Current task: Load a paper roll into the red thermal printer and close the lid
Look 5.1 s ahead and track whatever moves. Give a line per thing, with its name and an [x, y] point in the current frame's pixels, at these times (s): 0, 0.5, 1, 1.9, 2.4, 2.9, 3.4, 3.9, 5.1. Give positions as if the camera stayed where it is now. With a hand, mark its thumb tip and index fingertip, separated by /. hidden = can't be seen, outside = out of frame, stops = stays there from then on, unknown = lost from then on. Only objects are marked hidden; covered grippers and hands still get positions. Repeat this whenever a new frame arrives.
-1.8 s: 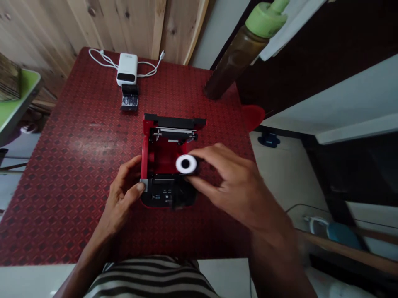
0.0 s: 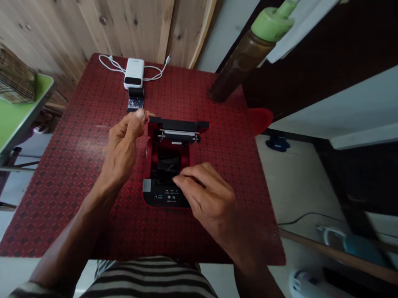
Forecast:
black paper roll with white end: [169, 163] hidden hidden hidden [169, 165] [166, 163] [165, 158] [230, 147] [200, 151]
right hand: [184, 178]/[170, 184] [182, 187]/[170, 185] [179, 190]/[173, 182] [180, 203]/[201, 182] [191, 200]/[200, 181] [169, 158]/[162, 164] [167, 158]/[161, 155] [219, 152]/[224, 146] [196, 193]/[191, 185]

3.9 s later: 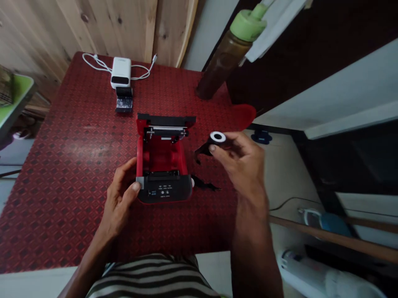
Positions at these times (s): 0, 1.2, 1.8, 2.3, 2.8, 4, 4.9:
black paper roll with white end: [217, 141] [191, 148] stops
black paper roll with white end: [193, 182] [195, 183] [191, 188] [155, 156] [163, 156] [159, 162] [160, 165]
right hand: [207, 147]/[212, 141] [189, 188]/[184, 181] [194, 190]/[183, 179] [167, 157]/[162, 158] [170, 165]/[162, 162] [175, 163]/[162, 167] [173, 180]/[164, 183]

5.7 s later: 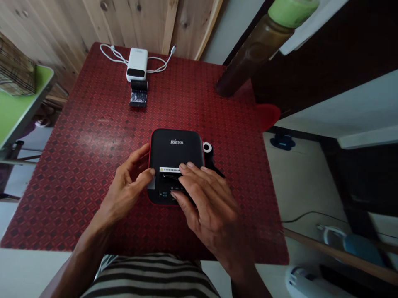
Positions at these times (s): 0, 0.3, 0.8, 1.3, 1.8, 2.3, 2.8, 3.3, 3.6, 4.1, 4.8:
black paper roll with white end: hidden hidden hidden hidden [175, 157] [176, 148] [172, 158] [202, 168] [220, 192] [202, 182] [203, 184]
left hand: [161, 170]/[158, 146] [158, 167]/[154, 147] [154, 177]/[152, 151] [154, 175]/[152, 151] [155, 175]/[152, 151] [153, 177]/[152, 154] stops
right hand: [176, 188]/[177, 180] [180, 191]/[181, 178] [184, 205]/[204, 181] [187, 199]/[199, 181] [188, 203]/[199, 181] [194, 153]/[183, 150] [176, 155]/[168, 157] [206, 172]/[201, 166] [219, 194]/[215, 187] [209, 194]/[201, 177] [201, 153]/[199, 145]

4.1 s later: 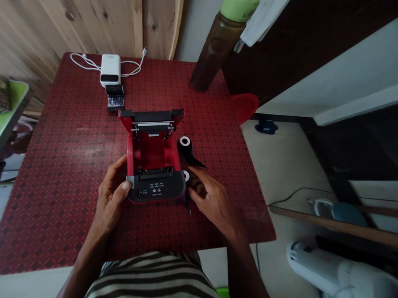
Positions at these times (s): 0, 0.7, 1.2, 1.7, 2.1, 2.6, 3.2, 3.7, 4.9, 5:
black paper roll with white end: [184, 143] [185, 144] [150, 160] [150, 158] [147, 160] [147, 161] hidden hidden hidden hidden
left hand: [129, 179]/[129, 156] [129, 178]/[129, 156] [131, 177]/[131, 157] [131, 178]/[131, 157] [130, 178]/[131, 158] [110, 113]/[124, 110] [137, 165]/[132, 148] [136, 165]/[131, 149] [133, 169]/[132, 149] [133, 169]/[131, 150]
right hand: [192, 186]/[184, 172] [182, 149]/[178, 141] [164, 164]/[155, 166] [157, 152]/[149, 159] [162, 158]/[139, 161] [160, 165]/[152, 176] [166, 180]/[155, 179] [165, 184]/[155, 175] [159, 191]/[188, 159] [159, 191]/[189, 160]

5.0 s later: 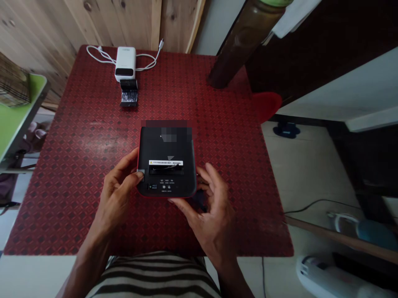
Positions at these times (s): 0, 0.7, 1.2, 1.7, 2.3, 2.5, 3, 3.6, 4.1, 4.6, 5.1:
red and black thermal printer with hinged lid: [167, 161] [166, 156] [163, 154] [165, 155] [166, 155] [166, 156] [166, 155] [163, 155] stops
black paper roll with white end: hidden [163, 159] [160, 153] [164, 150] [199, 143] stops
black paper roll with white end: hidden hidden hidden hidden [199, 180] [199, 180] [198, 179] [162, 157] [163, 153] [160, 153] [159, 153]
left hand: [145, 168]/[143, 148] [143, 170]/[142, 150] [142, 171]/[142, 150] [143, 170]/[142, 149] [141, 171]/[140, 149] [142, 170]/[140, 149] [140, 170]/[140, 150] [142, 172]/[141, 152] [141, 171]/[142, 151] [142, 171]/[142, 151] [135, 160]/[138, 143]
right hand: [170, 194]/[205, 163] [179, 192]/[201, 161] [164, 151]/[156, 155] [173, 153]/[165, 151] [192, 145]/[197, 140] [192, 148]/[196, 139] [199, 185]/[192, 173] [173, 159]/[164, 159] [166, 149]/[161, 158] [164, 166]/[153, 176] [168, 160]/[160, 172]

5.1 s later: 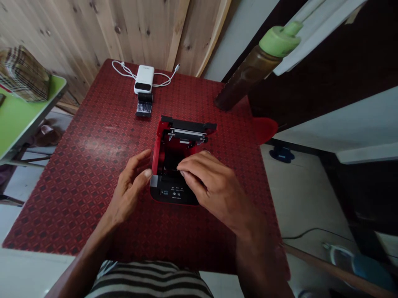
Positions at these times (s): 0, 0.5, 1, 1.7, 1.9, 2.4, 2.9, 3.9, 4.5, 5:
black paper roll with white end: [174, 161] [174, 170] [174, 170] [174, 170] [174, 170] [174, 170] [174, 170] [170, 158] [230, 186] [202, 184]
left hand: [152, 165]/[153, 150] [160, 136]/[157, 138] [162, 168]/[158, 149] [158, 176]/[154, 157] [157, 175]/[155, 157] [156, 173]/[155, 157] [156, 176]/[154, 158] [156, 175]/[154, 157] [153, 174]/[153, 157] [151, 175]/[151, 157]
right hand: [183, 169]/[174, 179] [183, 191]/[173, 192] [185, 189]/[174, 189] [187, 206]/[211, 183] [182, 205]/[202, 182] [183, 201]/[198, 183] [189, 201]/[200, 180] [175, 156]/[165, 156] [219, 189]/[221, 177] [204, 196]/[199, 178]

